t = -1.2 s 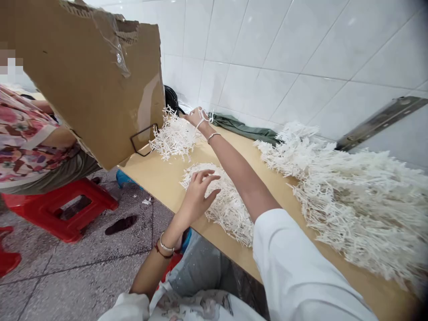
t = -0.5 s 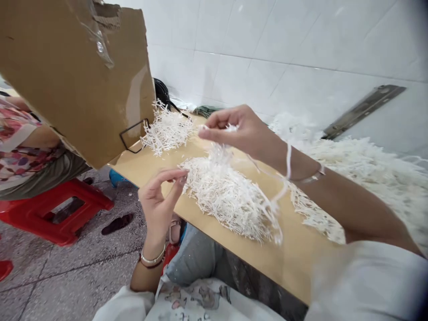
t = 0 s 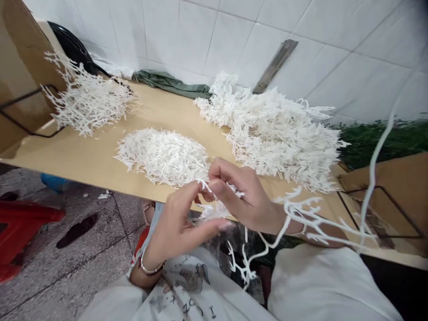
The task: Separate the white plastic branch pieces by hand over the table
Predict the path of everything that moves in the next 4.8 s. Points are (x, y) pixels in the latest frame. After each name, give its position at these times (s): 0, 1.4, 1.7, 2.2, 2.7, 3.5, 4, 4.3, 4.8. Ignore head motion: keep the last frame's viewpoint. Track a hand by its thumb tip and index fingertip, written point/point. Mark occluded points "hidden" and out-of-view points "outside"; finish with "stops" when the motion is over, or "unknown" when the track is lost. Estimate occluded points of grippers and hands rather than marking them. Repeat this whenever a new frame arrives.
white plastic branch: (234, 212) (220, 216) (218, 201) (216, 207) (213, 210) (217, 225) (225, 227) (229, 215) (237, 206)
left hand: (223, 217)/(214, 203) (202, 208)/(210, 223) (173, 203)/(199, 199) (192, 210)/(199, 206) (199, 210)/(204, 213) (203, 213)/(193, 229) (187, 200)/(187, 224) (188, 170)/(193, 182) (197, 147)/(195, 152)
right hand: (212, 181)/(219, 189) (209, 209)/(213, 215) (210, 199)/(210, 203) (206, 207)/(214, 214) (202, 209)/(211, 213) (207, 218)/(213, 218) (217, 218)/(225, 226) (224, 201)/(228, 211) (235, 193)/(234, 203)

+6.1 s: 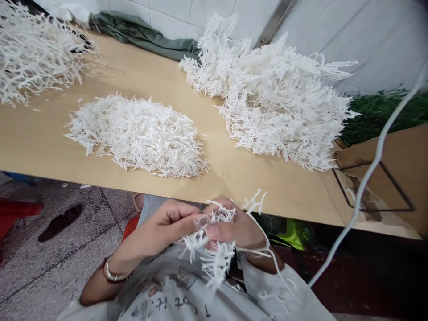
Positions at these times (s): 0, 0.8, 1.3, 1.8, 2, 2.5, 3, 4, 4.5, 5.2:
white plastic branch: (219, 239) (217, 244) (204, 228) (215, 210) (217, 208) (219, 209) (221, 228) (225, 227) (224, 256) (252, 255)
left hand: (205, 218)/(181, 237) (189, 211)/(181, 243) (170, 169)/(166, 199) (184, 125)/(170, 111) (179, 106)/(174, 98) (196, 194)/(205, 190) (198, 202)/(182, 225) (206, 208)/(194, 224) (198, 222)/(179, 235) (124, 221)/(140, 249)
right hand: (205, 231)/(197, 218) (207, 221)/(209, 233) (204, 215)/(207, 217) (219, 198)/(218, 196) (221, 195)/(222, 192) (205, 202)/(217, 215) (204, 215)/(209, 218) (211, 204)/(212, 205) (219, 228)/(217, 228) (265, 213)/(252, 226)

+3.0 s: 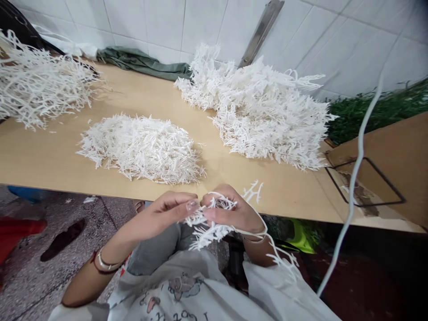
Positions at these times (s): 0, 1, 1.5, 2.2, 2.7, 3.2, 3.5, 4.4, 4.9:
white plastic branch: (217, 223) (222, 223) (221, 247) (244, 243) (219, 220) (214, 212) (214, 210) (206, 210) (197, 228)
small white plastic sprig: hidden hidden hidden (141, 219) (153, 155) (158, 126) (160, 116) hidden hidden
left hand: (196, 202)/(184, 223) (203, 206)/(195, 223) (196, 218)/(182, 234) (137, 214)/(150, 241) (166, 128)/(159, 139) (158, 118)/(159, 127) (160, 121)/(166, 125) (200, 194)/(209, 188) (186, 194)/(178, 215)
right hand: (201, 213)/(207, 216) (208, 203)/(210, 205) (215, 222)/(215, 225) (250, 205)/(244, 220) (228, 200)/(228, 215) (224, 191)/(226, 205) (225, 188)/(227, 200) unknown

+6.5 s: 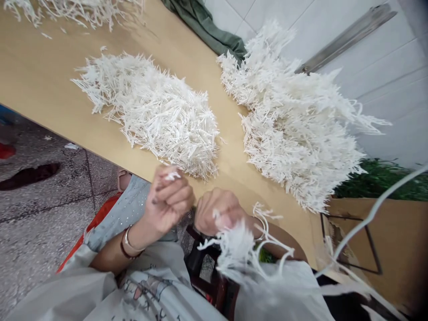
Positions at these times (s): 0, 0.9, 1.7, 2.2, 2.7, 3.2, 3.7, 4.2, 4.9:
white plastic branch: (239, 245) (211, 209) (208, 205) (214, 205) (227, 234) (228, 229) (218, 231) (211, 229) (208, 239)
left hand: (174, 158)/(163, 191) (197, 120)/(196, 94) (194, 112)/(192, 107) (191, 110)/(206, 123) (220, 187)/(252, 185) (225, 255)/(239, 198) (218, 221)/(234, 186) (216, 204)/(190, 221) (201, 196)/(221, 177)
right hand: (198, 194)/(203, 211) (225, 185)/(239, 210) (224, 180)/(254, 208) (229, 184)/(258, 212) (242, 215)/(281, 243) (236, 198)/(268, 228) (227, 204)/(255, 226) (213, 197)/(221, 184) (199, 226)/(222, 232)

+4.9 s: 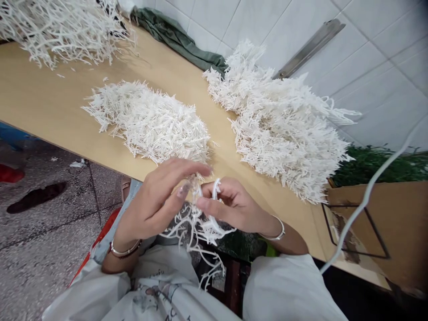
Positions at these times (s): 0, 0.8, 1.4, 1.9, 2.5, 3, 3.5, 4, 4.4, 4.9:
white plastic branch: (202, 221) (211, 211) (211, 217) (218, 203) (221, 227) (236, 264) (274, 281) (253, 222) (252, 212) (236, 201)
small white plastic sprig: hidden hidden hidden hidden hidden (208, 233) (200, 168) (195, 128) hidden hidden
left hand: (193, 187)/(209, 172) (201, 179)/(207, 190) (210, 189)/(198, 211) (206, 191)/(196, 211) (210, 195)/(192, 219) (205, 222)/(180, 244) unknown
right hand: (194, 212)/(215, 217) (203, 188)/(219, 205) (206, 202)/(228, 206) (205, 180)/(225, 195) (215, 204)/(236, 209) (233, 234)/(250, 240) (298, 260)/(284, 243) (275, 195)/(273, 214) (270, 181)/(264, 200) (237, 176)/(247, 204)

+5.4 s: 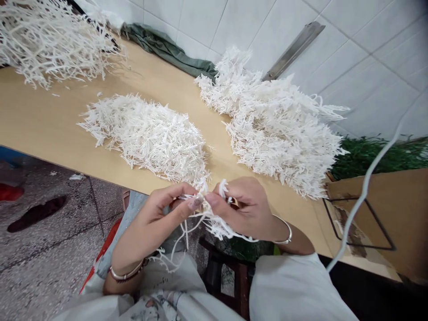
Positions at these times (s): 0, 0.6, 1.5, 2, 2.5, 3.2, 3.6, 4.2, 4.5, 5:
white plastic branch: (211, 218) (215, 269) (239, 285) (220, 212) (232, 200) (232, 203) (225, 220) (229, 216) (230, 202) (193, 194)
left hand: (194, 203)/(198, 205) (205, 318)/(166, 303) unknown
right hand: (200, 201)/(226, 217) outside unknown

